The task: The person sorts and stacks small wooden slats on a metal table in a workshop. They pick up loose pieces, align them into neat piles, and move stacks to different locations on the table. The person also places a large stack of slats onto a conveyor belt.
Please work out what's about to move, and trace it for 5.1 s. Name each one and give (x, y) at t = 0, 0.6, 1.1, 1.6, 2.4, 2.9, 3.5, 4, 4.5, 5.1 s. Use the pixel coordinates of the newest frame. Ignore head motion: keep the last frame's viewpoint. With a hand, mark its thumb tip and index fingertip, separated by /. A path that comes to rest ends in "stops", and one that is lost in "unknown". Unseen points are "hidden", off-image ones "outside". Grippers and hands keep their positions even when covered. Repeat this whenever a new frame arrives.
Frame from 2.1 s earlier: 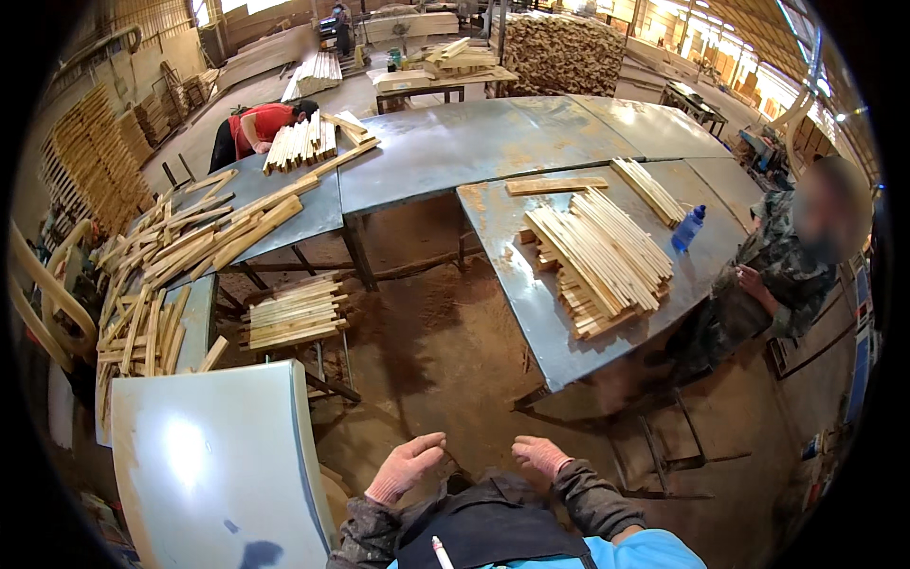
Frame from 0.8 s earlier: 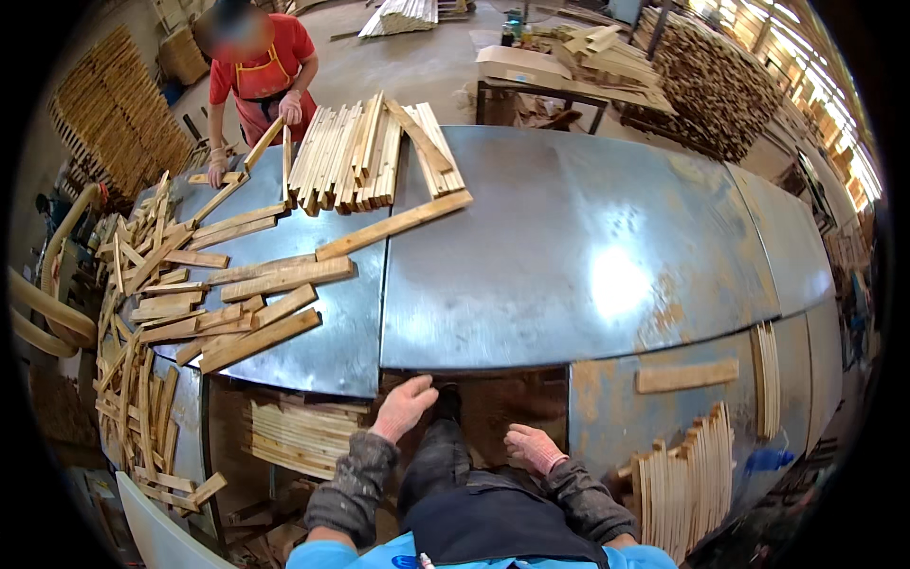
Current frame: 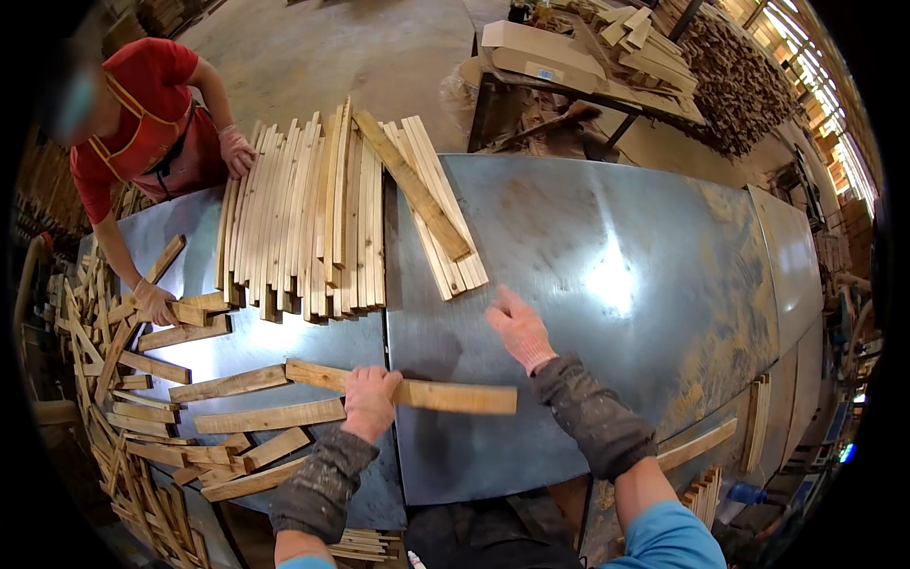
long flat wooden slat: (401, 391) (378, 419) stops
rough brown wooden slat: (412, 185) (405, 183) (411, 200) (456, 245) (589, 391) (606, 416) (584, 408) (657, 464) (687, 565) outside
small bunch of wooden slats: (337, 188) (337, 188) (338, 177) (411, 237) (565, 396) (579, 423) (568, 427) (542, 419) (539, 424) (595, 466)
left hand: (389, 394)/(398, 379) (359, 360)/(336, 332) (344, 256)/(318, 251) (416, 346)/(398, 335) (539, 467)/(529, 444) (553, 479)/(540, 458) (547, 482)/(539, 463) (504, 455)/(501, 440) (500, 444)/(501, 448) (559, 501)/(548, 483)
right hand: (489, 314)/(497, 296) (444, 264)/(464, 232) (439, 293)/(447, 274) (476, 364)/(493, 330) (547, 475)/(545, 447) (570, 479)/(553, 467) (555, 470)/(542, 465) (586, 521)/(583, 513) outside outside/(665, 568)

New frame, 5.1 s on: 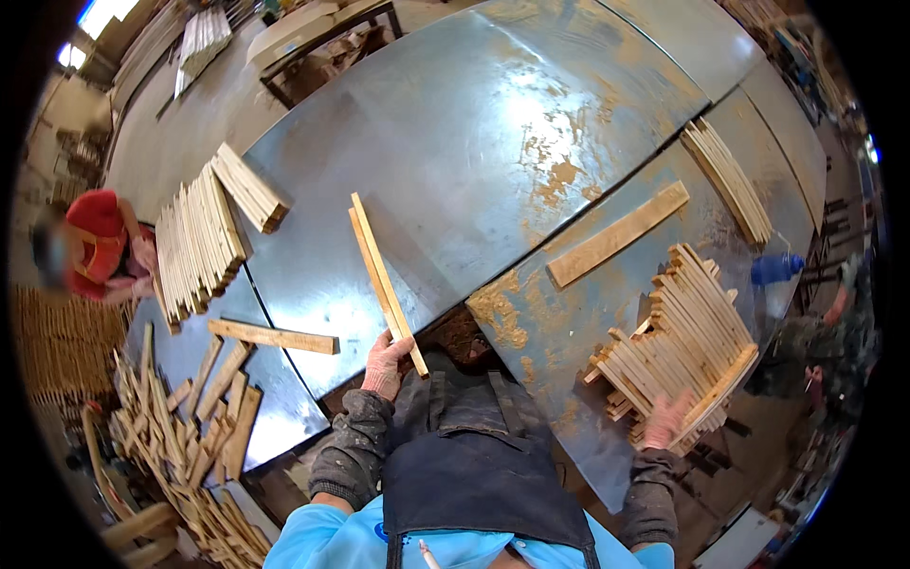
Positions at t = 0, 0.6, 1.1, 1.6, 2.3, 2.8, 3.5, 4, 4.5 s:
small bunch of wooden slats: (384, 284) (315, 330) (321, 504) (352, 497) (297, 499) hidden hidden hidden hidden
large batch of pale wooden slats: hidden hidden hidden hidden (208, 216) (208, 216) (220, 203) (240, 209) (297, 235)
left hand: (409, 341)/(405, 329) (400, 397)/(395, 378) (342, 492)/(343, 492) (352, 499)/(364, 488) (290, 461)/(291, 456) (214, 297)/(208, 306) (229, 269)/(225, 277) (255, 263)/(248, 265) (299, 287)/(279, 291)
right hand: (662, 398)/(685, 387) (363, 377)/(370, 333) (370, 477)/(349, 453) (425, 442)/(427, 417) (353, 394)/(352, 372) (291, 208)/(304, 179) (265, 202)/(278, 182) (292, 199)/(310, 183) (361, 212)/(369, 184)

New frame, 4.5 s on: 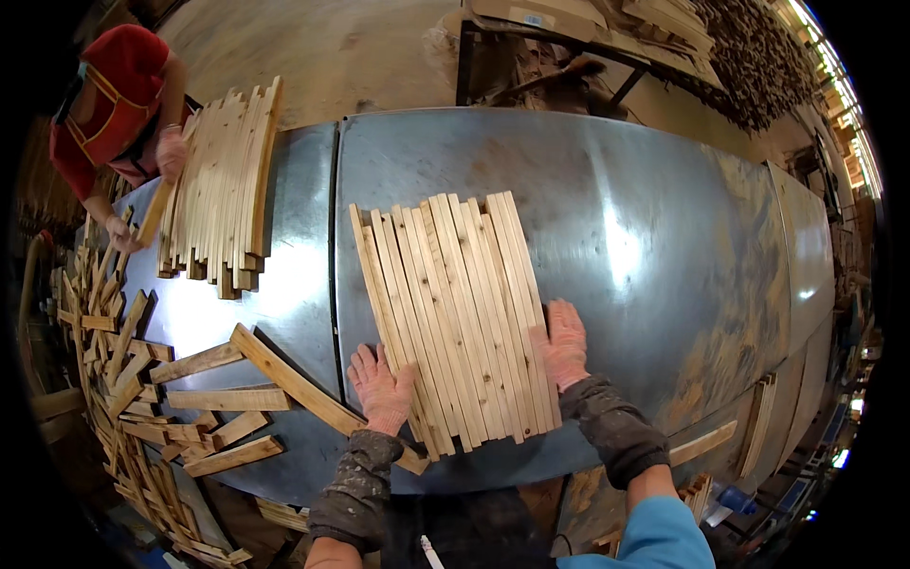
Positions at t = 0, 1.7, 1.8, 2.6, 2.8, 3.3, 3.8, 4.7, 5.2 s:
right hand: (533, 331)/(556, 301) outside outside unknown

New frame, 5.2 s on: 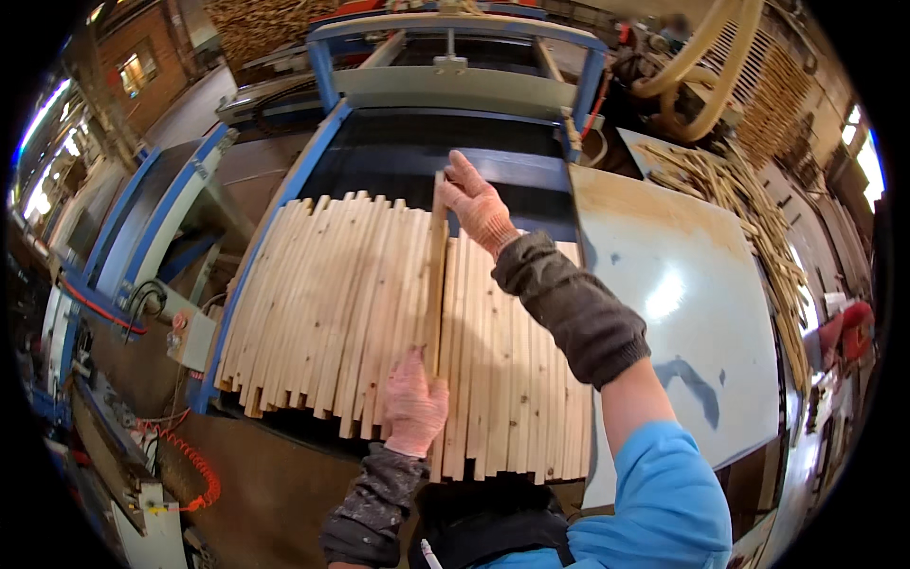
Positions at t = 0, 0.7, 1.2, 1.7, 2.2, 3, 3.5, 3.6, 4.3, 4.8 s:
large batch of pale wooden slats: (512, 358) (500, 354) (533, 392) (533, 392) hidden hidden hidden hidden hidden hidden
golden brown wooden slat: (435, 284) (409, 359) (606, 445) (758, 551) hidden hidden hidden hidden hidden hidden
left hand: (440, 378)/(419, 346) (404, 414)/(413, 391) (502, 457)/(511, 440) (658, 516)/(659, 525) (696, 553)/(685, 558) (713, 522)/(707, 519) stops
right hand: (440, 186)/(454, 157) (553, 371)/(583, 348) (577, 422)/(583, 402) (675, 520)/(673, 503) (705, 544)/(699, 539) outside outside unknown

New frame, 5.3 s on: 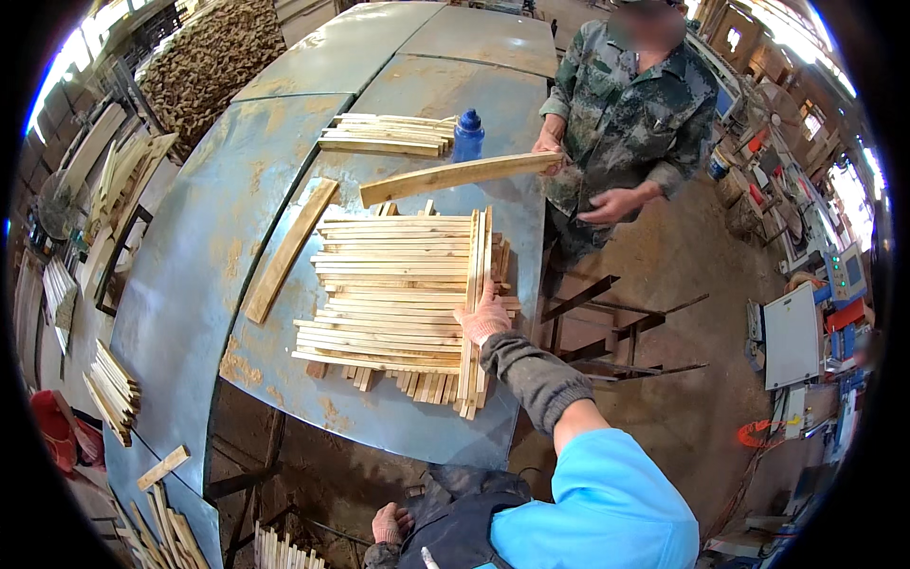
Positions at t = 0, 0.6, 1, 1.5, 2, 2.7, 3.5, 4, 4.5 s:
left hand: (392, 504)/(396, 504) (372, 516)/(375, 518) (383, 534)/(376, 525) (330, 524)/(336, 523) (325, 513)/(332, 513) (219, 467)/(221, 468) (133, 429)/(119, 445) (120, 410)/(109, 421) (127, 418)/(126, 428)
right hand: (457, 312)/(497, 282) (422, 432)/(421, 402) (378, 463)/(370, 440) (352, 479)/(354, 458) (308, 468)/(311, 447) (247, 423)/(255, 411) (208, 407)/(223, 399) (200, 406)/(217, 399) (159, 412)/(170, 412)

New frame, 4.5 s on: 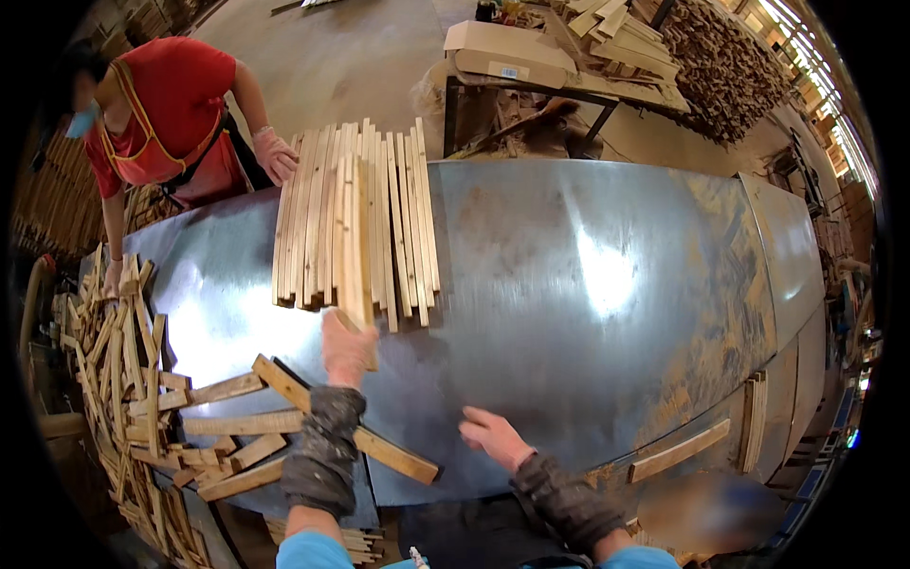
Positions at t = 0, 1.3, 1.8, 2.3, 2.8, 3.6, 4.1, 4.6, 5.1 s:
pair of pale wooden slats: (347, 249) (489, 400) (624, 470) (672, 564) (668, 554) outside stops
tan wooden slat: (363, 263) (458, 407) (577, 446) (574, 464) (592, 485) (578, 512) (465, 563) outside outside
left hand: (371, 328)/(342, 315) (457, 442)/(472, 415) (564, 482)/(570, 455) (568, 475)/(570, 466) (591, 495)/(587, 483) (573, 522)/(574, 508) (461, 566)/(477, 557) outside outside
right hand: (463, 428)/(460, 416) (488, 456)/(486, 426) (567, 522)/(579, 481) outside (626, 568)/outside (551, 565)/(558, 552) outside outside outside

